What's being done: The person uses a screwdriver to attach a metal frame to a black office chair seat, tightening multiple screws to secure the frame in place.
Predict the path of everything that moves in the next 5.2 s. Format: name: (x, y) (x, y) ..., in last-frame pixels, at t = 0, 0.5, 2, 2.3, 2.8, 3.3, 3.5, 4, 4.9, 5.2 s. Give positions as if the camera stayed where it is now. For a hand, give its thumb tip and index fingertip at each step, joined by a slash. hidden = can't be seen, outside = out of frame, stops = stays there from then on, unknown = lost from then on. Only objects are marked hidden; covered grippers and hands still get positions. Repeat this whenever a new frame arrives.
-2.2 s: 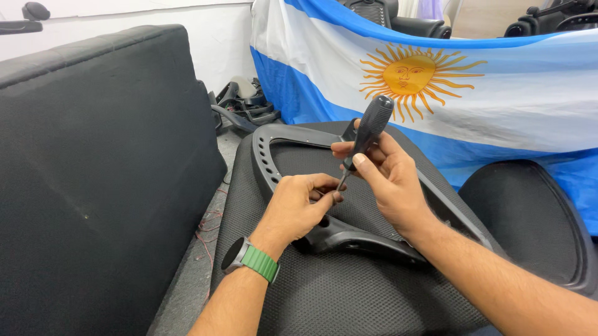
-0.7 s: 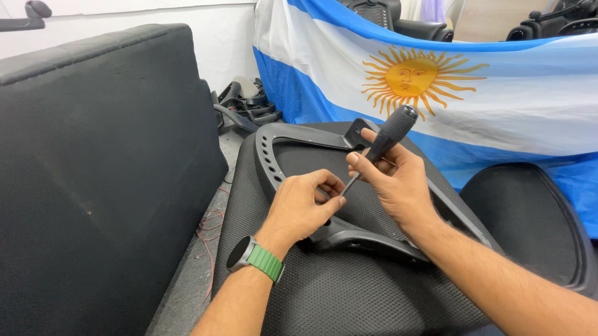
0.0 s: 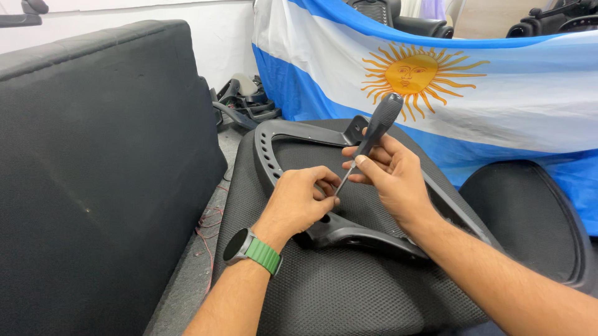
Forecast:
black-handled screwdriver: (372, 136) (384, 145) (392, 139) (393, 140) (395, 139) (402, 138) (402, 138) (403, 139) (404, 138) (423, 132)
left hand: (337, 200)/(336, 186) (323, 213)/(325, 206) (328, 207)/(324, 204) (329, 207)/(324, 206) (329, 202)/(322, 203) (339, 197)/(335, 199) (336, 193)/(334, 193) (330, 200)/(328, 200) (284, 162)/(257, 169) (285, 164)/(265, 168)
right hand: (359, 158)/(357, 135) (363, 152)/(353, 142) (377, 143)/(378, 129) (377, 143)/(378, 130) (379, 144)/(381, 129) (383, 142)/(387, 131) (384, 142)/(387, 131) (384, 142)/(389, 132) (387, 143)/(391, 132) (404, 135)/(408, 124)

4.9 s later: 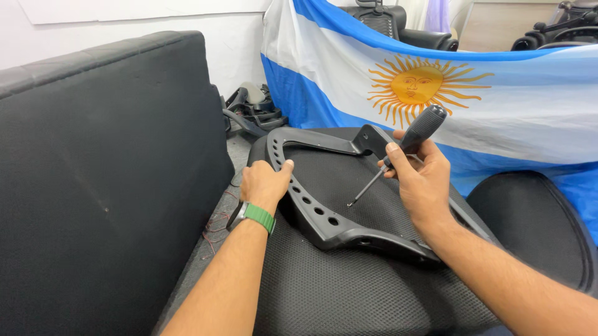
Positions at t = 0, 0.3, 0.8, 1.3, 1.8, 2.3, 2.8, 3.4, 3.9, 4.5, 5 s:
black-handled screwdriver: (408, 143) (426, 137) (435, 134) (434, 129) (417, 127) (378, 135) (365, 139) (359, 139) (359, 140) (349, 140) (356, 147)
dark gray chair frame with holes: (349, 230) (351, 227) (365, 238) (372, 242) (392, 248) (398, 253) (392, 254) stops
left hand: (290, 165)/(264, 171) (291, 167)/(271, 170) (277, 181)/(257, 169) (276, 164)/(252, 172) (259, 173)/(242, 187) (286, 193)/(244, 202) (305, 204)/(307, 186) (310, 213)/(320, 221) (311, 213)/(321, 221) (315, 218)/(323, 227) (313, 210)/(324, 212)
right hand: (392, 147)/(395, 137) (408, 140)/(412, 129) (417, 135)/(419, 126) (420, 131)/(417, 122) (401, 132)/(399, 122) (365, 143)/(363, 129) (352, 151)/(351, 130) (345, 156)/(344, 128) (343, 159)/(343, 125) (337, 164)/(340, 149) (345, 170)/(337, 148)

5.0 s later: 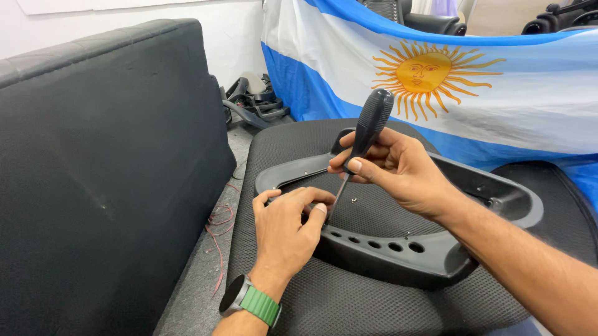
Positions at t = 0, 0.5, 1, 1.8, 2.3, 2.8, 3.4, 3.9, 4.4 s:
black-handled screwdriver: (364, 140) (359, 136) (350, 134) (356, 135) (357, 136) (360, 137) (360, 135) (358, 136) (368, 139)
left hand: (319, 206)/(331, 208) (334, 207)/(339, 207) (332, 204)/(340, 208) (338, 206)/(336, 205) (336, 204)/(338, 199) (341, 206)/(336, 199) (343, 203)/(340, 195) (346, 208)/(333, 204) (346, 210)/(336, 207)
right hand: (353, 164)/(344, 141) (346, 164)/(338, 135) (354, 162)/(339, 136) (352, 160)/(345, 142) (354, 163)/(345, 126) (353, 158)/(349, 129) (356, 153)/(351, 133) (356, 157)/(351, 133) (351, 154)/(346, 135)

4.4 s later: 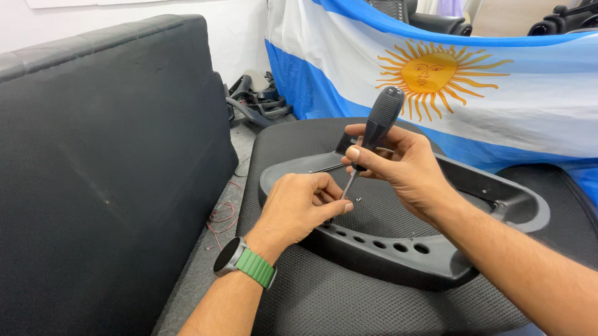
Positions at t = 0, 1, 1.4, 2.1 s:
black-handled screwdriver: (373, 136) (360, 132) (370, 135) (363, 133)

